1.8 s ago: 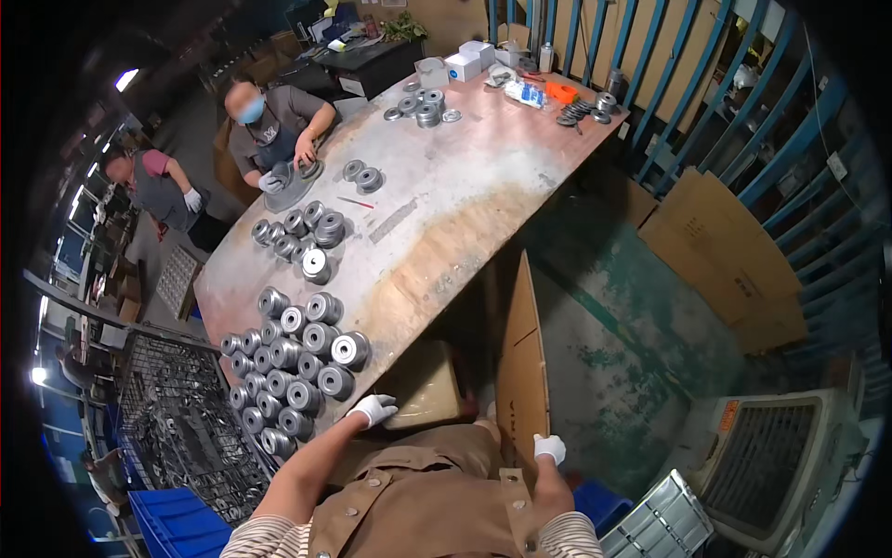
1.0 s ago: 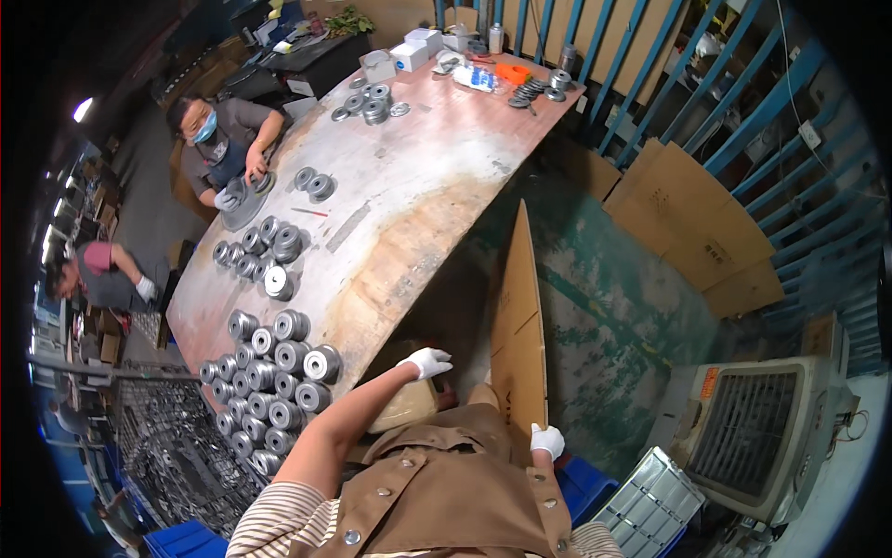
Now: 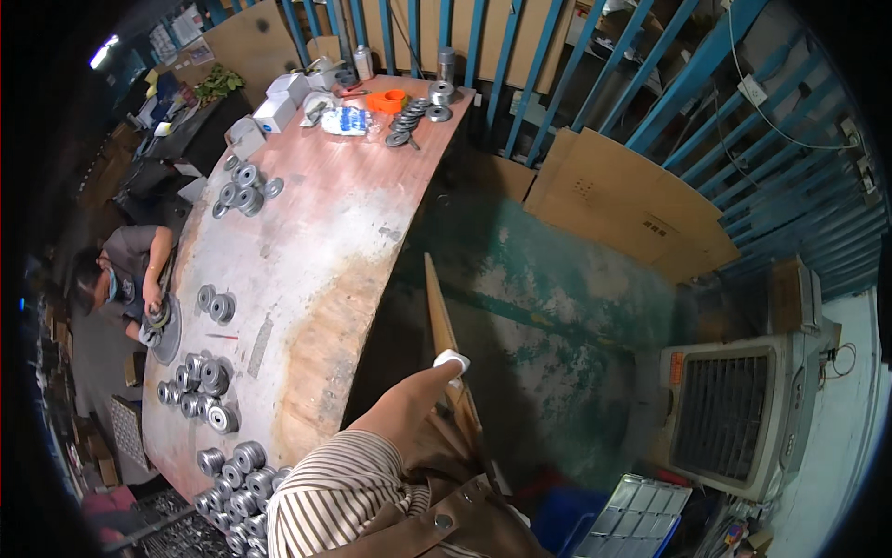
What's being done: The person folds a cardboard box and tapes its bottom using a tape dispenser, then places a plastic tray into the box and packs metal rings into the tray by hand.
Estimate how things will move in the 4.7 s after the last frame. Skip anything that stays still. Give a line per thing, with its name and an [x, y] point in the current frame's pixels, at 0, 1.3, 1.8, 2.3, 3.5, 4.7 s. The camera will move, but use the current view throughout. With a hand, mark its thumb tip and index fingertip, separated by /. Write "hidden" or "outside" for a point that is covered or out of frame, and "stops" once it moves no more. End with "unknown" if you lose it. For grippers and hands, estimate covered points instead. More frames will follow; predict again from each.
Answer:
large brown ASTRIA cardboard box: [450, 356] [445, 124] [436, 197] [443, 353] [519, 345] [524, 363]
left hand: [462, 374]/[458, 369] [453, 171]/[445, 163] [569, 215]/[556, 209] [628, 320]/[618, 321] [520, 368]/[522, 370] [531, 392]/[529, 406]
right hand: [510, 494]/[513, 492] [579, 330]/[589, 296] [636, 283]/[627, 259] [634, 246]/[622, 241] [571, 244]/[551, 253] [543, 251]/[533, 251]

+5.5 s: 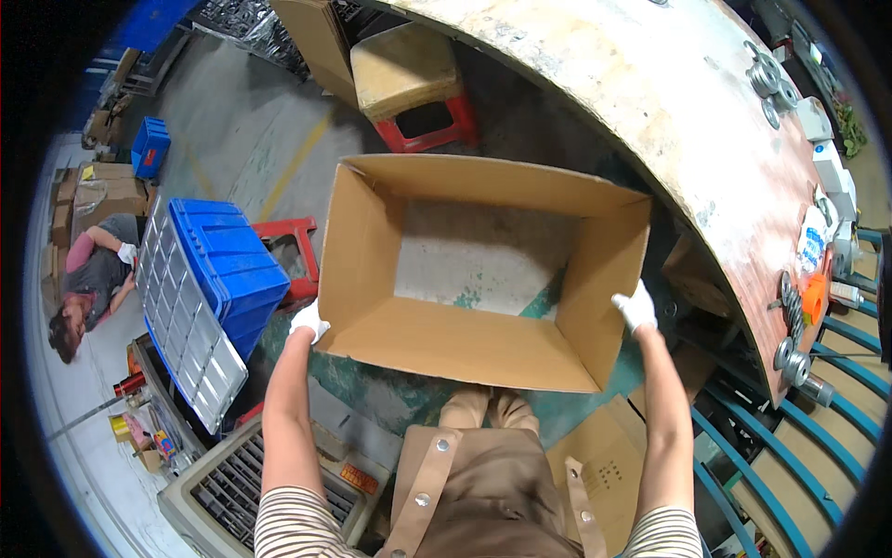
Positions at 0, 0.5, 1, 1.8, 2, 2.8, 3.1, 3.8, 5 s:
large brown ASTRIA cardboard box: [481, 272] [475, 271] [469, 267] [482, 262] [482, 262] [478, 261] [462, 258] [460, 268] [471, 260]
orange tape dispenser: [813, 296] [813, 296] [813, 296] [813, 296] [813, 296] [813, 296] [813, 296] [833, 291] [522, 250]
left hand: [326, 322]/[323, 290] [348, 260]/[339, 234] [339, 257]/[328, 242] [449, 276]/[429, 252] [544, 294]/[549, 272] [482, 324]/[466, 292] [488, 278]/[468, 248] [500, 277]/[476, 246] [488, 285]/[479, 257]
right hand: [622, 292]/[630, 278] [539, 278]/[571, 265] [493, 309]/[497, 279] [567, 182]/[563, 148] [579, 180]/[574, 149] [532, 272]/[527, 254] [587, 248]/[582, 234] [833, 306]/[826, 306] [530, 268]/[537, 248]

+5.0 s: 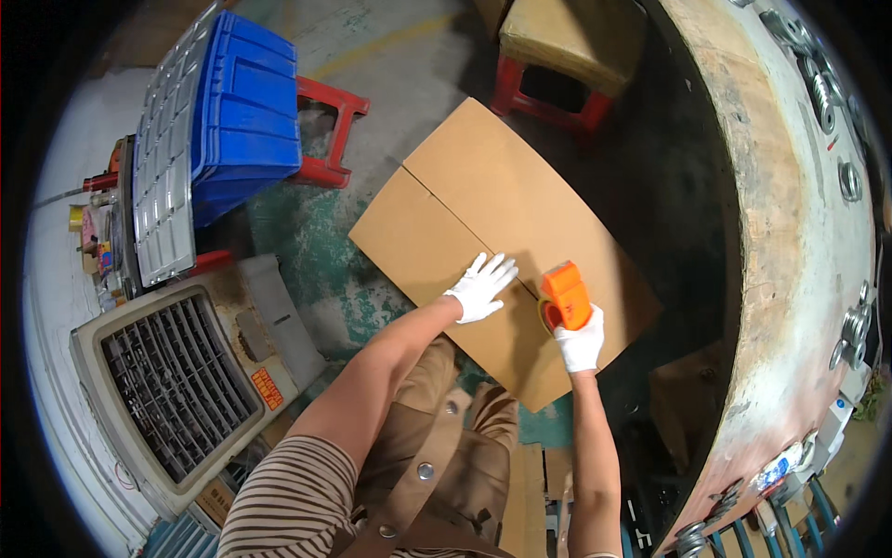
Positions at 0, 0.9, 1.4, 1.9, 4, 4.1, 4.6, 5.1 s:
large brown ASTRIA cardboard box: [502, 251] [501, 249] [501, 249] [501, 249] [515, 266] [517, 266] [532, 268] [544, 284]
orange tape dispenser: [564, 297] [546, 309] [539, 297] [471, 225] [630, 421] [628, 418] [607, 381] [591, 372]
left hand: [507, 304]/[517, 270] [536, 264]/[536, 283] [531, 270]/[528, 276] [393, 152]/[392, 152] [419, 133]/[404, 150] [419, 133]/[405, 150] [508, 230]/[504, 200] [592, 375]/[610, 355]
right hand: [561, 323]/[580, 307] [540, 322]/[558, 315] [534, 313]/[560, 284] [483, 253]/[477, 216] [635, 438]/[636, 416] [633, 432]/[634, 410] [612, 386]/[607, 366] [594, 386]/[602, 370]

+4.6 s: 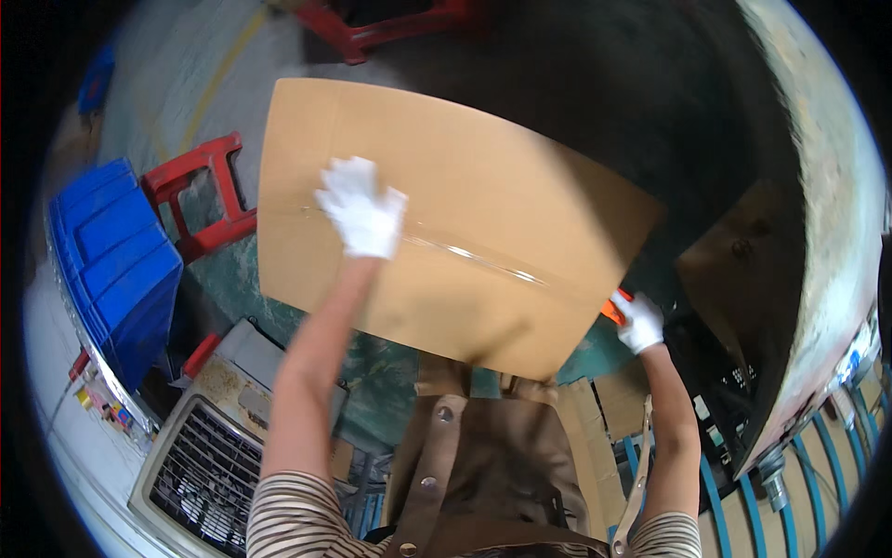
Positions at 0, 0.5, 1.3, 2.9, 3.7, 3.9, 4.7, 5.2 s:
large brown ASTRIA cardboard box: [443, 230] [468, 243] [498, 269] [464, 226] [475, 240] [482, 232] [492, 247] [467, 231]
orange tape dispenser: [616, 307] [598, 303] [587, 414] [585, 349] [533, 368] [575, 370] [537, 334] [537, 334]
left hand: [397, 197]/[369, 167] [590, 317]/[604, 282] [568, 344]/[552, 342] [620, 153]/[617, 131] [658, 159]/[645, 137] [656, 165]/[639, 146] [643, 195]/[645, 174] [634, 193]/[630, 175]
right hand: [624, 313]/[608, 291] [603, 318]/[606, 293] [566, 417]/[613, 404] [558, 370]/[594, 351] [523, 380]/[538, 360] [563, 379]/[582, 370] [533, 342]/[556, 339] [545, 344]/[533, 337]

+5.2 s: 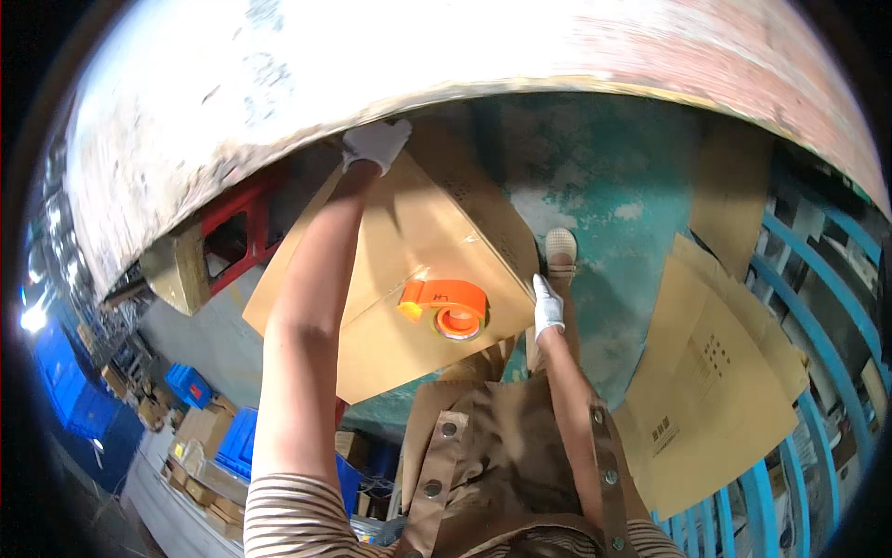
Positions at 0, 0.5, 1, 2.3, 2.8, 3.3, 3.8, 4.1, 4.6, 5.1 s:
large brown ASTRIA cardboard box: [393, 272] [368, 283] [399, 271] [433, 250] [433, 250] [427, 262] [433, 263] [437, 266] [432, 268] [427, 270]
orange tape dispenser: [447, 307] [447, 307] [438, 301] [329, 430] [295, 390] [299, 377] [395, 435] [433, 441] [440, 437] [414, 429]
left hand: [402, 119]/[395, 110] [484, 207]/[487, 202] [351, 380]/[337, 396] [342, 367]/[356, 362] [272, 310]/[275, 306] [293, 300]/[267, 291] [292, 288]/[273, 271] [292, 288]/[273, 271] unknown
right hand: [538, 274]/[535, 274] [489, 212]/[492, 207] [458, 288]/[459, 269] [375, 422]/[356, 395] [328, 397]/[313, 377] [332, 383]/[318, 363] [419, 446]/[409, 429] [453, 453]/[446, 431] [459, 442]/[456, 423] [452, 423]/[454, 401]

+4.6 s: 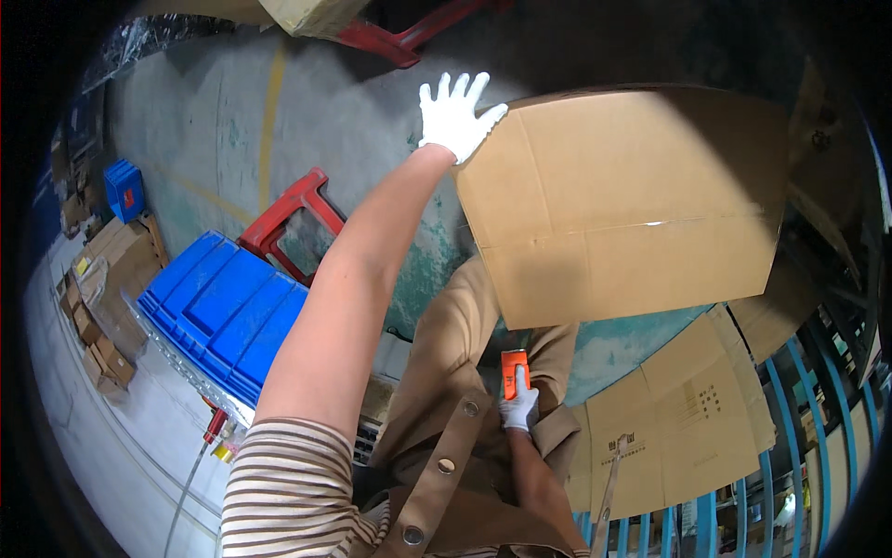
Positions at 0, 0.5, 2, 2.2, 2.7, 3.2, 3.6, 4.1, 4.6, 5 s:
large brown ASTRIA cardboard box: [618, 208] [612, 205] [619, 166] [643, 177] [625, 178] [647, 170] [649, 185] [625, 164] [615, 159] [636, 198]
orange tape dispenser: [514, 374] [515, 357] [485, 306] [485, 306] [485, 306] [643, 228] [692, 254] [879, 337] hidden hidden
right hand: [508, 385]/[523, 363] [538, 364]/[545, 340] [461, 180]/[468, 152] [498, 237]/[504, 207] [483, 311]/[465, 303] [623, 247]/[662, 235] [688, 261]/[689, 259] unknown

